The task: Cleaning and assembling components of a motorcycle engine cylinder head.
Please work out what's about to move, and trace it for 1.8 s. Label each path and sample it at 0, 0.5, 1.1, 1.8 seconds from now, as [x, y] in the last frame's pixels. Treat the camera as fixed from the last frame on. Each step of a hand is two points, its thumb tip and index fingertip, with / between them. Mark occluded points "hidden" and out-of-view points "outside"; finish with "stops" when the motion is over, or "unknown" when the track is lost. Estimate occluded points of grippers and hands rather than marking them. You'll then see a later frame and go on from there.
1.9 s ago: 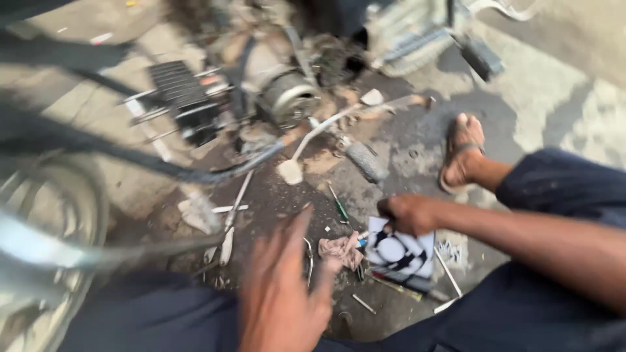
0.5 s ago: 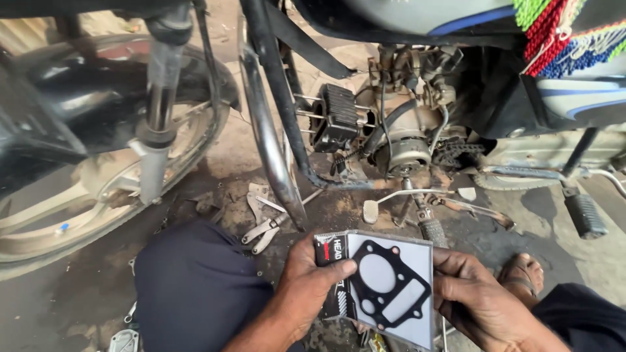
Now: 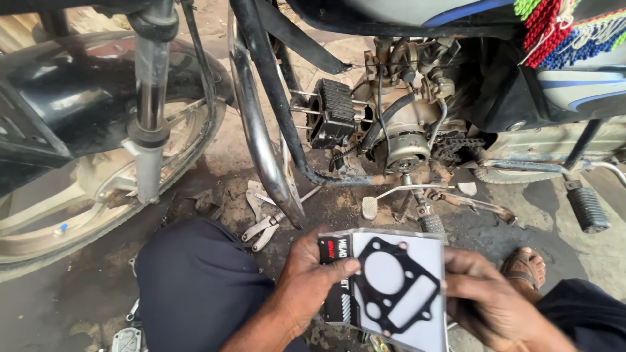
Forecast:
clear plastic gasket packet: [383, 286] [389, 282] [376, 254] [386, 264]
black head gasket: [395, 286] [390, 284] [372, 254] [392, 265]
left hand: [356, 265]/[354, 245] [352, 255]/[350, 245] [348, 268]/[340, 244] [359, 267]/[363, 269]
right hand: [437, 288]/[413, 271] [458, 294]/[431, 272] [414, 264]/[420, 259] [425, 258]/[434, 237]

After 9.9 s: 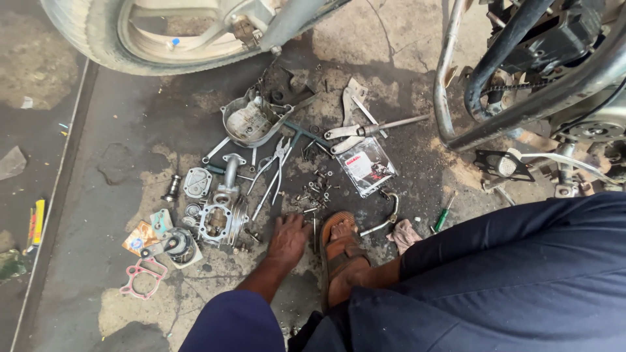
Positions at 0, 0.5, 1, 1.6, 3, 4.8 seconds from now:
pink cloth rag: [403, 235] [403, 235] [403, 235] hidden [505, 289] [514, 296]
left hand: [299, 237]/[310, 223] [288, 230]/[290, 216] [294, 202]/[292, 195] [556, 228]/[509, 193] [495, 267]/[509, 260] unknown

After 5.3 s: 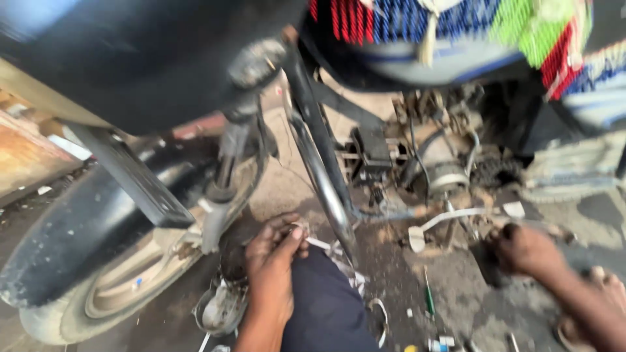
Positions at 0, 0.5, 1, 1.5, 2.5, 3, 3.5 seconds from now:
left hand: [297, 229]/[299, 220] [300, 138]/[315, 141] [336, 140]/[334, 141] [336, 137]/[331, 128] [349, 145]/[349, 141] [330, 142]/[335, 136] [298, 250]/[298, 238]
right hand: [494, 247]/[502, 242] [494, 226]/[505, 231] [491, 233]/[499, 244] [489, 234]/[497, 244] [487, 234]/[494, 245] [487, 237]/[496, 246] [501, 233]/[509, 231]

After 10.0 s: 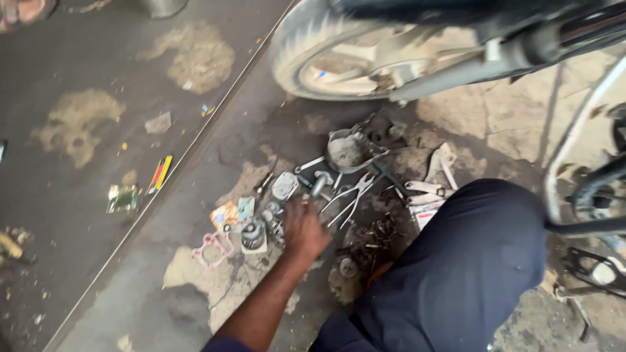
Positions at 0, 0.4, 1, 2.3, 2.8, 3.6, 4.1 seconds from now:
pink cloth rag: hidden hidden [490, 321] outside outside outside outside
silver cylinder head with intake pipe: [305, 205] [291, 211] [367, 271] [429, 327] [420, 342] [408, 303] [431, 334]
left hand: [324, 220]/[320, 199] [297, 226]/[279, 193] [324, 254]/[352, 239] [398, 299]/[429, 279] [390, 313]/[410, 306] [367, 287]/[392, 275] [390, 306]/[415, 310]

